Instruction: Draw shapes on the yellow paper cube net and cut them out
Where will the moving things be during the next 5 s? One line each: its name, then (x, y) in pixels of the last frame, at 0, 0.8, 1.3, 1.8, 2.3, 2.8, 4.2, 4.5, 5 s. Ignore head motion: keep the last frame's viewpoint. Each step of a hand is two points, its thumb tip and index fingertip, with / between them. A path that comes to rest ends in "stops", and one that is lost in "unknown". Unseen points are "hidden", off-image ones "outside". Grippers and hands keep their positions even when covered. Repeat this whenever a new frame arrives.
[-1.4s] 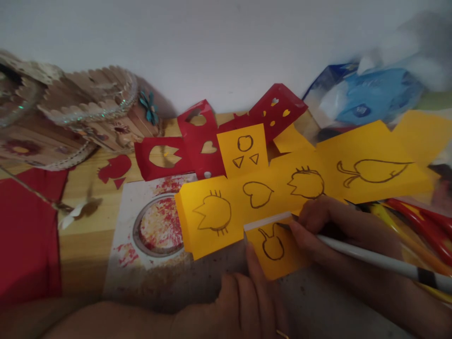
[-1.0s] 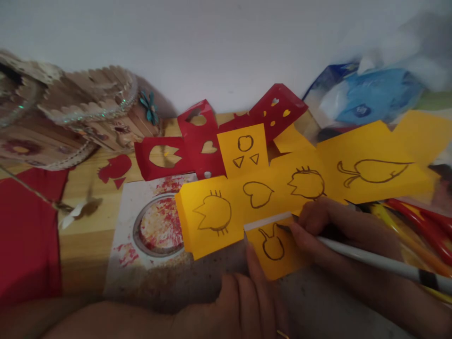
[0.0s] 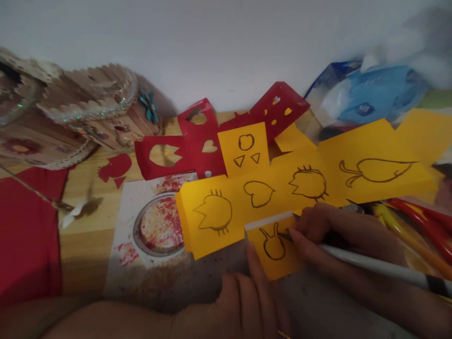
yellow paper cube net with drawings: (260, 194) (260, 194) (260, 195) (262, 195) (263, 199) (263, 199) hidden (191, 267) (221, 246)
white marker pen: (371, 264) (373, 266) (376, 268) outside outside outside hidden hidden outside
right hand: (292, 229)/(321, 255) (292, 229)/(323, 253) (294, 229)/(327, 255) (324, 213)/(357, 239) (437, 199)/(433, 151) (447, 195)/(405, 188) unknown

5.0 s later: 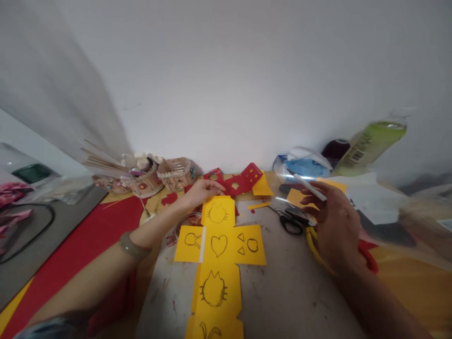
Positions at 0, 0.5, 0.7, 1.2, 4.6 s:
yellow paper cube net with drawings: (219, 245) (221, 246) (222, 246) (247, 253) (248, 261)
white marker pen: (308, 186) (341, 189) (305, 191) (270, 166) hidden
left hand: (226, 189)/(225, 189) (210, 188)/(209, 187) (206, 205)/(212, 197) (213, 244)/(223, 238) (195, 201)/(201, 203)
right hand: (326, 188)/(308, 185) (332, 187)/(321, 190) (290, 196)/(291, 193) (257, 179)/(262, 170) (304, 235)/(304, 236)

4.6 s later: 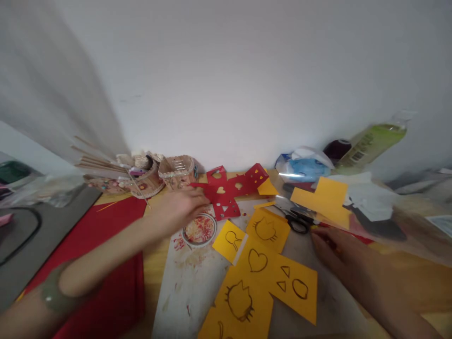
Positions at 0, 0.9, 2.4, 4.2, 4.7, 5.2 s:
yellow paper cube net with drawings: (257, 261) (257, 262) (237, 219) (240, 221) (241, 223) (240, 226)
long dark craft knife: hidden hidden (312, 169) (350, 252) (354, 249) (333, 249)
left hand: (204, 204)/(209, 205) (226, 225)/(240, 225) (214, 195)/(212, 189) (217, 232)/(213, 227) (217, 212)/(213, 208) (222, 217)/(222, 214)
right hand: (314, 235)/(311, 235) (325, 221)/(316, 217) (307, 173)/(311, 165) (315, 243)/(295, 231) (308, 239)/(306, 228) unknown

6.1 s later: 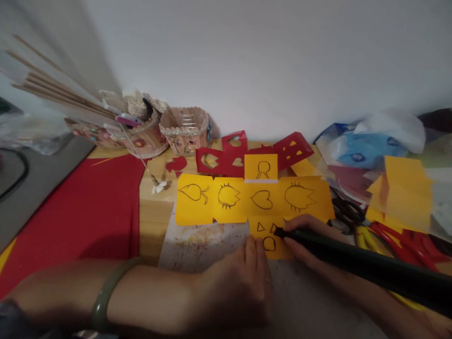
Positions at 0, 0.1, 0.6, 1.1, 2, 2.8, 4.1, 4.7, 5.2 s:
long dark craft knife: (367, 268) (362, 264) (354, 260) (358, 263) (357, 270) (351, 271) (343, 287) (342, 286) (349, 286)
left hand: (266, 275)/(269, 253) (268, 274)/(270, 252) (269, 274)/(269, 256) (269, 278)/(270, 254) (266, 276)/(268, 252) (264, 273)/(267, 252) (266, 269)/(267, 250) (267, 269)/(268, 250) (267, 257)/(266, 245)
right hand: (288, 234)/(286, 231) (288, 232)/(286, 232) (286, 236)/(282, 237) (286, 235)/(280, 236) (290, 240)/(285, 244) (293, 239)/(290, 244) (289, 250)/(290, 259) (292, 256)/(296, 265) (292, 249)/(289, 246)

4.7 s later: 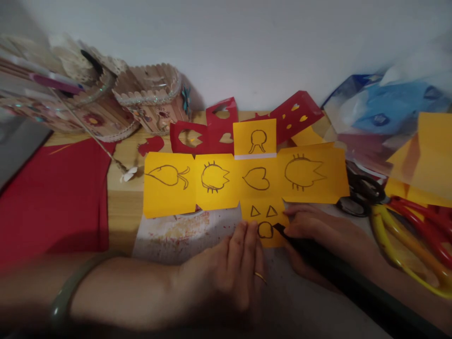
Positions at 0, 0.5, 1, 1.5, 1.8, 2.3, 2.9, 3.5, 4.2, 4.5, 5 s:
yellow paper cube net with drawings: (256, 179) (257, 179) (255, 179) (232, 194) stops
long dark craft knife: (357, 284) (369, 287) (422, 292) outside outside (415, 270) (408, 267) (401, 265) (397, 272) (395, 274) (394, 280)
left hand: (260, 264)/(261, 240) (259, 252)/(259, 236) (202, 157)/(203, 161) (171, 203)/(161, 214) unknown
right hand: (291, 245)/(297, 258) (292, 237)/(287, 236) (290, 233)/(285, 233) (289, 241)/(284, 233) (289, 239)/(287, 233) (287, 227)/(287, 229) (288, 227)/(287, 227) (288, 227)/(288, 228) (289, 230)/(287, 233) stops

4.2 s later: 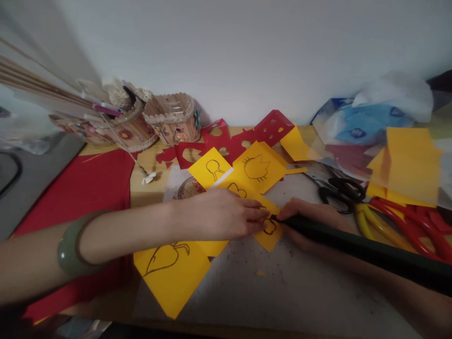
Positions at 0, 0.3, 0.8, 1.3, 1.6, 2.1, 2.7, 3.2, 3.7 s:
yellow paper cube net with drawings: (236, 193) (236, 193) (236, 193) (236, 192) (236, 193) (230, 206) stops
long dark craft knife: (365, 250) (365, 252) (366, 259) (362, 261) (360, 263) (358, 254) (363, 262) (364, 264) (360, 254)

